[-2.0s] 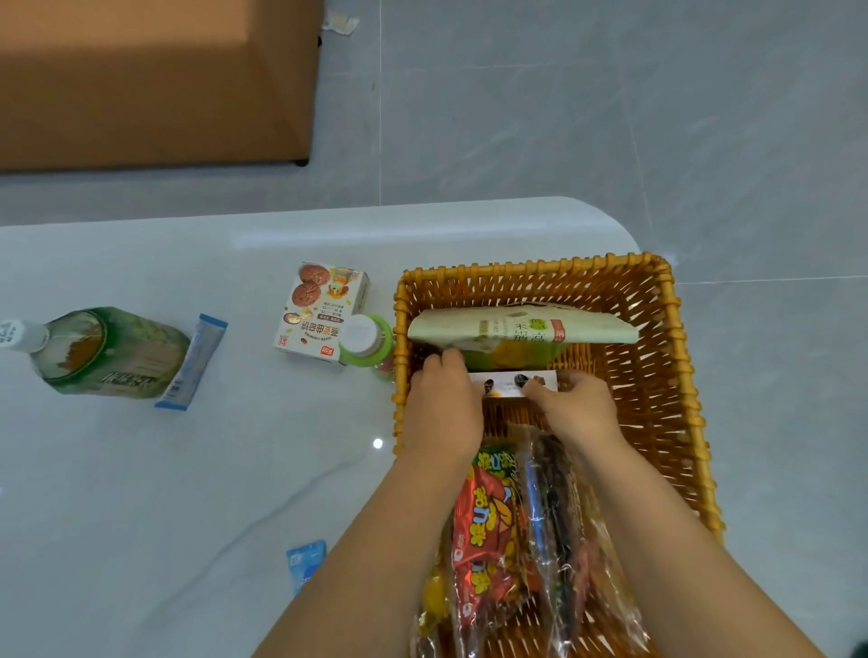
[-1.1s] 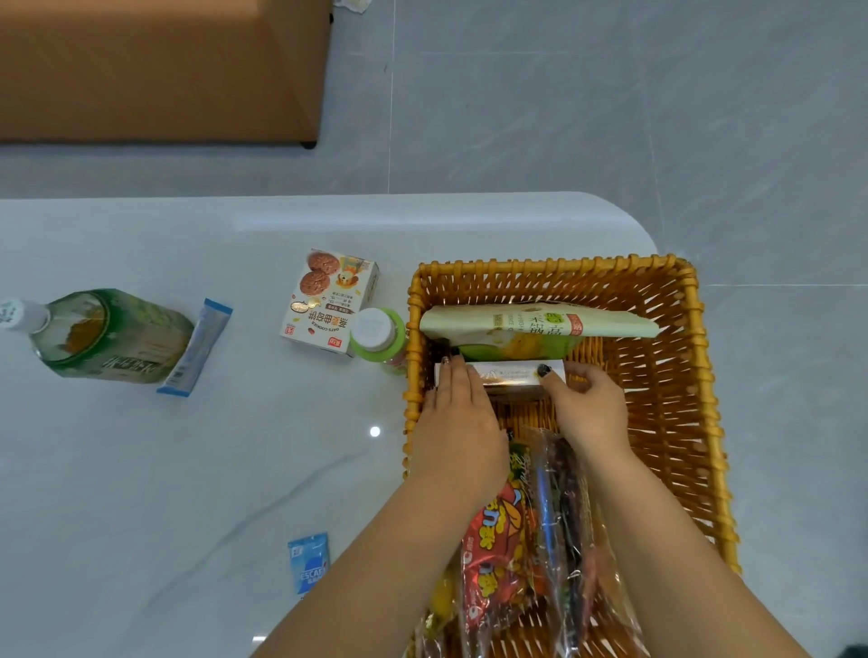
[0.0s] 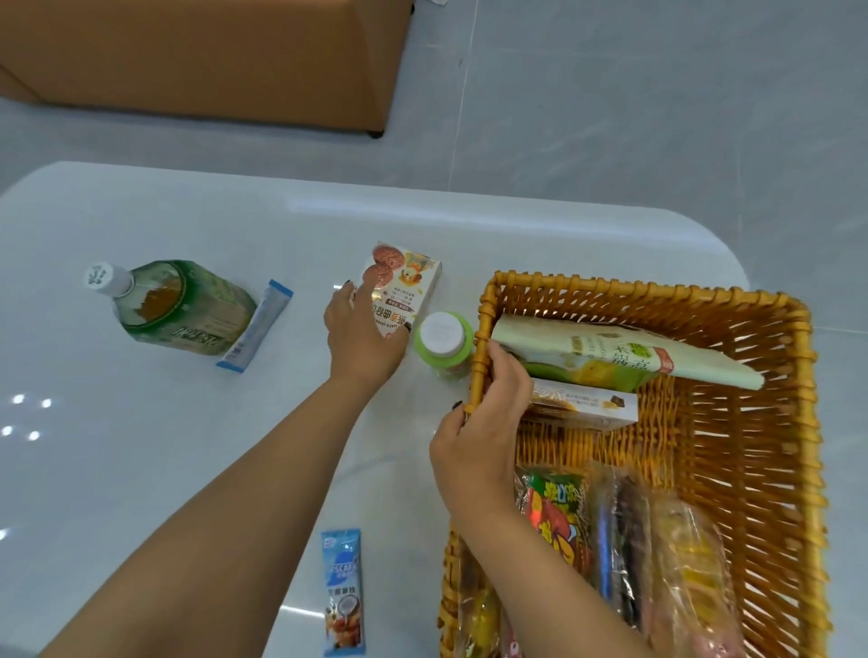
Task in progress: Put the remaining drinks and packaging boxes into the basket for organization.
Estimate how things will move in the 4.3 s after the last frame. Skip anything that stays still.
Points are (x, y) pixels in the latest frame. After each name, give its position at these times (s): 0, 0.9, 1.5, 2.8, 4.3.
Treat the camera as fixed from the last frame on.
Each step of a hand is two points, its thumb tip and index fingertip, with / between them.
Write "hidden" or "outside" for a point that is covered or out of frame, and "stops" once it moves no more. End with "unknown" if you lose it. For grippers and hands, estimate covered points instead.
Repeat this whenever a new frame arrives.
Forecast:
white oat cookie box: (399, 288) (363, 321) (564, 370) (572, 434) (553, 451)
blue Nescafe coffee sachet: (343, 592) (343, 592) (343, 592) (343, 592) (338, 560)
left hand: (411, 322)/(370, 275) (387, 395)/(256, 284) (545, 424)/(485, 263) (507, 453)/(522, 425) (364, 561)/(317, 540)
right hand: (463, 409)/(487, 341) (477, 392)/(501, 349) (638, 388)/(637, 349) (619, 441)/(635, 417) (399, 491)/(375, 470)

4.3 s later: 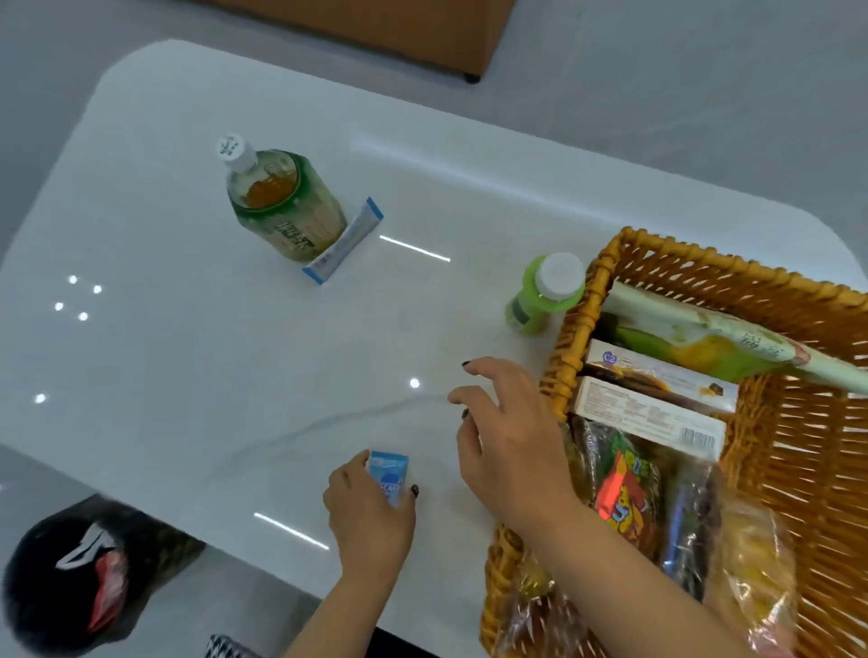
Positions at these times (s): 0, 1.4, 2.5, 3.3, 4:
blue Nescafe coffee sachet: (388, 478) (431, 269) (535, 292) (805, 350) outside
blue Nescafe coffee sachet: (343, 241) (333, 236) (421, 235) (746, 346) (715, 360)
left hand: (410, 486)/(367, 457) (386, 258)/(341, 212) (438, 250)/(407, 255) (742, 291)/(711, 306) (720, 377)/(707, 326)
right hand: (476, 424)/(459, 398) (455, 299)/(445, 304) (519, 348)/(520, 321) (733, 399)/(738, 374) (845, 479)/outside

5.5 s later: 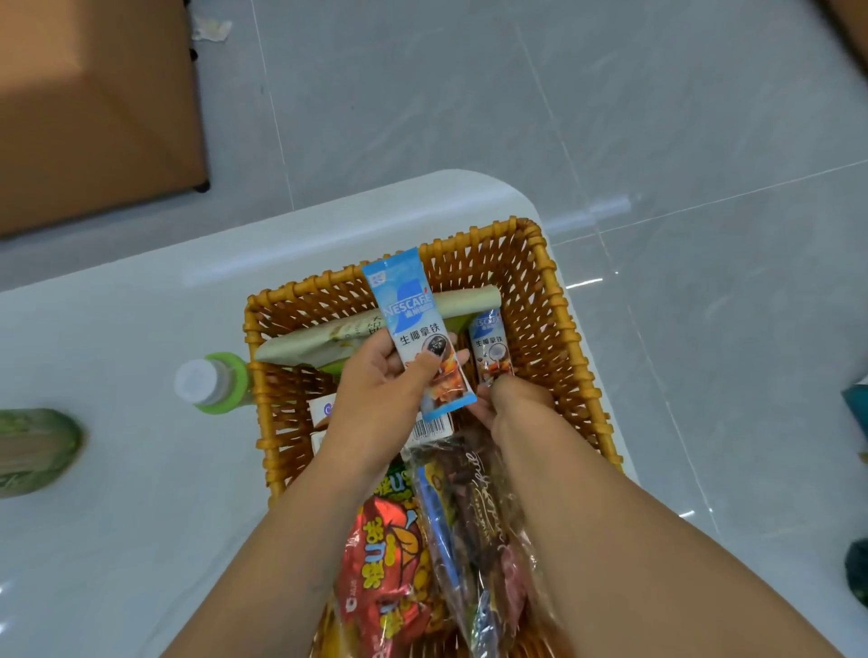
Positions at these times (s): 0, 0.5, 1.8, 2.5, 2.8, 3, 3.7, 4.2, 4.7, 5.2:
blue Nescafe coffee sachet: (419, 334) (474, 368) (486, 339) (475, 337) stops
small light-green juice bottle: (217, 383) (217, 383) (217, 383) (219, 383) (99, 323) (340, 409) (501, 353) (493, 345) stops
left hand: (434, 348)/(439, 322) (462, 396)/(477, 381) (303, 359)/(323, 338) (217, 384)/(202, 345) (171, 387)/(42, 307) (332, 485)/(272, 324) (411, 344)/(428, 319) (428, 366)/(436, 329) (203, 399)/(200, 351) outside
right hand: (489, 384)/(479, 386) (468, 425)/(462, 398) (499, 374)/(498, 348) (348, 465)/(327, 411) (282, 423)/(302, 280) (374, 438)/(349, 305) (480, 365)/(504, 331) (466, 346)/(504, 337) (352, 420)/(333, 389) outside

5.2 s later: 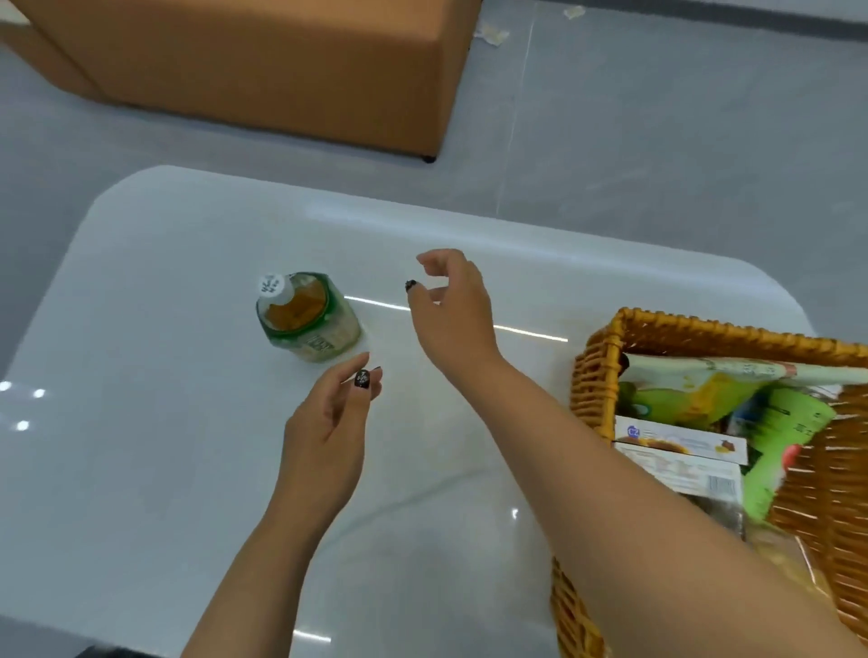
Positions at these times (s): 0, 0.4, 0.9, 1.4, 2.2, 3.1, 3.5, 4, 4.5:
large green tea bottle: (306, 316) (290, 321) (323, 322) (440, 349) (848, 234) (791, 274) (786, 286) (807, 288) (807, 288)
left hand: (356, 378)/(368, 351) (300, 429)/(310, 404) (371, 389)/(274, 333) (479, 390)/(425, 326) outside/(849, 193) (766, 323)/(722, 267) (765, 323)/(720, 268) (653, 353)/(614, 304) (604, 390)/(614, 426)
right hand: (413, 279)/(418, 252) (281, 305)/(275, 267) (330, 313)/(327, 284) (467, 337)/(463, 305) outside (807, 246)/(848, 243) (794, 259)/(839, 253) outside outside

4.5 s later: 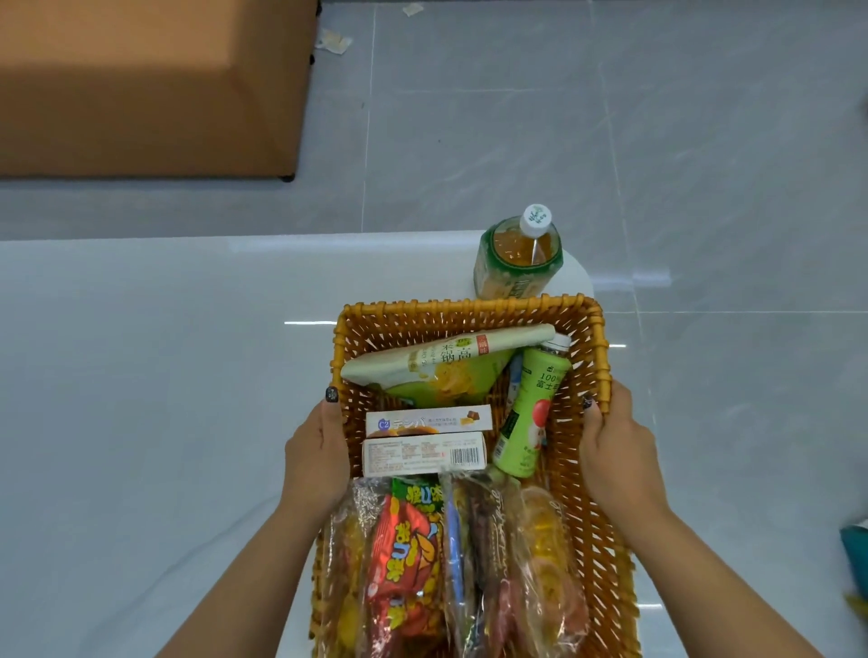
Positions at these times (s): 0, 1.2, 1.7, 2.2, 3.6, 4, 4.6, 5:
wicker basket: (475, 475) (472, 506) stops
clear bag of red snack packets: (406, 559) (406, 559) (406, 559) (408, 550) (435, 598) (437, 576) (430, 585) (438, 568)
clear bag of dark and blue snack sticks: (475, 559) (477, 568) (502, 568) (481, 624) outside stops
clear bag of orange and pink snacks: (547, 567) (538, 548) (548, 570) hidden outside stops
left hand: (327, 397)/(354, 427) outside/(430, 561) outside/(471, 551) outside/(445, 605) outside (383, 643)/(399, 657) (385, 657)/(396, 654) outside/(388, 639)
right hand: (589, 401)/(597, 385) (527, 597)/(571, 540) (516, 589)/(560, 511) (485, 595)/(486, 535) (362, 568)/(388, 546) (368, 551)/(376, 547) (346, 568)/(366, 537) (387, 498)/(390, 500)

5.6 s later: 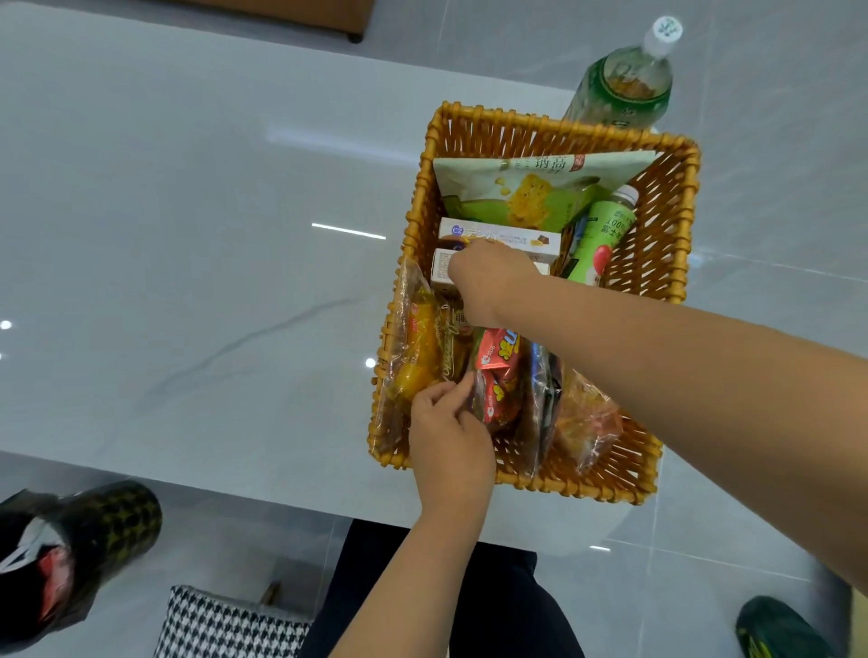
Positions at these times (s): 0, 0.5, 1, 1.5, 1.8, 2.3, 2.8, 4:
white oat cookie box: (448, 267) (448, 267) (448, 267) (448, 267) (448, 267) (448, 267) (507, 267) (494, 268)
clear bag of red snack packets: (496, 373) (483, 388) (464, 389) (459, 368) (464, 349) (463, 350) (469, 357) (469, 357)
clear bag of dark and blue snack sticks: (541, 400) (541, 400) (541, 400) (541, 400) (541, 400) (526, 313) (527, 374) (527, 374)
clear bag of yellow snacks: (416, 349) (416, 349) (411, 341) (417, 324) (418, 309) (421, 317) (417, 355) (417, 355)
left hand: (452, 400)/(464, 369) (463, 409)/(463, 402) (409, 372)/(390, 339) (431, 369)/(419, 349) (467, 391)/(416, 291) (467, 406)/(426, 297) (464, 225)/(474, 206) (464, 188)/(497, 145)
right hand: (479, 294)/(473, 283) (455, 335)/(440, 326) (461, 380)/(434, 357) (445, 383)/(432, 329) (454, 357)/(471, 284) (507, 342)/(529, 295) (530, 267)/(540, 229) (533, 259)/(539, 224)

